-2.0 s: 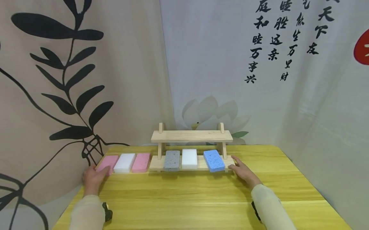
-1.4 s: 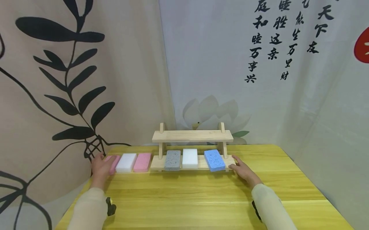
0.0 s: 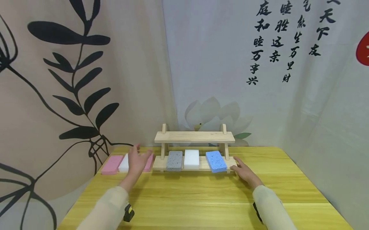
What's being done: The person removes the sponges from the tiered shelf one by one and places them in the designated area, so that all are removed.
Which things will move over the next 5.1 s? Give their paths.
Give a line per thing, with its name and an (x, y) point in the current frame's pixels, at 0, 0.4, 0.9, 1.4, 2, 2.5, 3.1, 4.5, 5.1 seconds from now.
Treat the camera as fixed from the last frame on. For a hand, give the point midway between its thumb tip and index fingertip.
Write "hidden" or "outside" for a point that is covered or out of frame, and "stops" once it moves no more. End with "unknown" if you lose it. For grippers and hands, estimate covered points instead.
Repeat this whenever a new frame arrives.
gray speckled sponge: (175, 160) (175, 160) (175, 160) (175, 160) (175, 160) (175, 160) (172, 161) (145, 165) (141, 173)
left hand: (142, 147) (156, 150) (164, 158) (170, 164) (172, 165) (171, 165) (169, 165) (141, 170) (135, 179)

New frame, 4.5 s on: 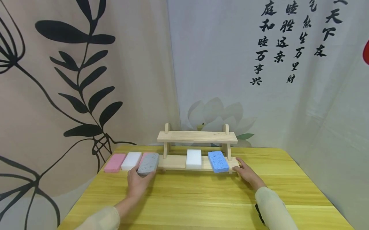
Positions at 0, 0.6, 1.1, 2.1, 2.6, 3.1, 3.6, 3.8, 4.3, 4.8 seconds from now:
gray speckled sponge: (148, 164) (143, 171) (142, 177) (142, 180) stops
left hand: (143, 169) (138, 177) (136, 182) (134, 183) (134, 178) (142, 171) (157, 163) (163, 161) (176, 158) (186, 159)

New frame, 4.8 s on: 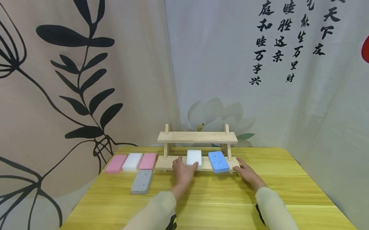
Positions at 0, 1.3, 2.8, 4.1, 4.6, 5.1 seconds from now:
white sponge: (194, 159) (194, 158) (185, 159) (158, 160) (143, 162) (131, 167)
left hand: (187, 159) (191, 162) (181, 164) (152, 164) (136, 166) (124, 172)

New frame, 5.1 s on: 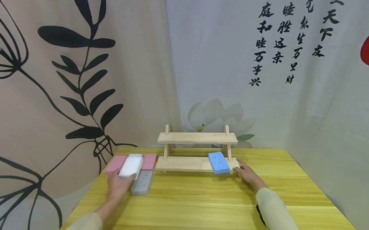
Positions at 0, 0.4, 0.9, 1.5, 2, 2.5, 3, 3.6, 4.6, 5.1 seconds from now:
white sponge: (131, 167) (125, 173) (124, 179) stops
left hand: (124, 172) (119, 178) (118, 184) (116, 183) (116, 175) (126, 170) (145, 164) (164, 160) (192, 160) (207, 162)

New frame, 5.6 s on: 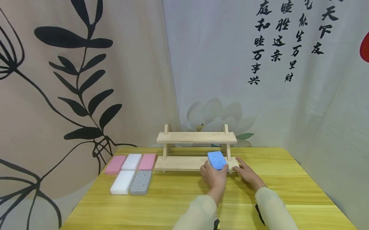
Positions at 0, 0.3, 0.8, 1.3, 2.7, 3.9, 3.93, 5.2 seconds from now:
blue sponge: (217, 161) (217, 161) (217, 160) (218, 161) (207, 160) (186, 161) (185, 161) (156, 159)
left hand: (214, 163) (215, 162) (216, 162) (216, 163) (203, 165) (181, 166) (180, 166) (149, 163)

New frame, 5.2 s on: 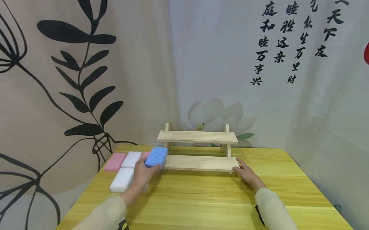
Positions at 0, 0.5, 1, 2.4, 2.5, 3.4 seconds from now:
blue sponge: (156, 158) (143, 157) (132, 161) (104, 169) (104, 171) (105, 175)
left hand: (150, 161) (137, 162) (125, 165) (98, 173) (97, 174) (96, 178)

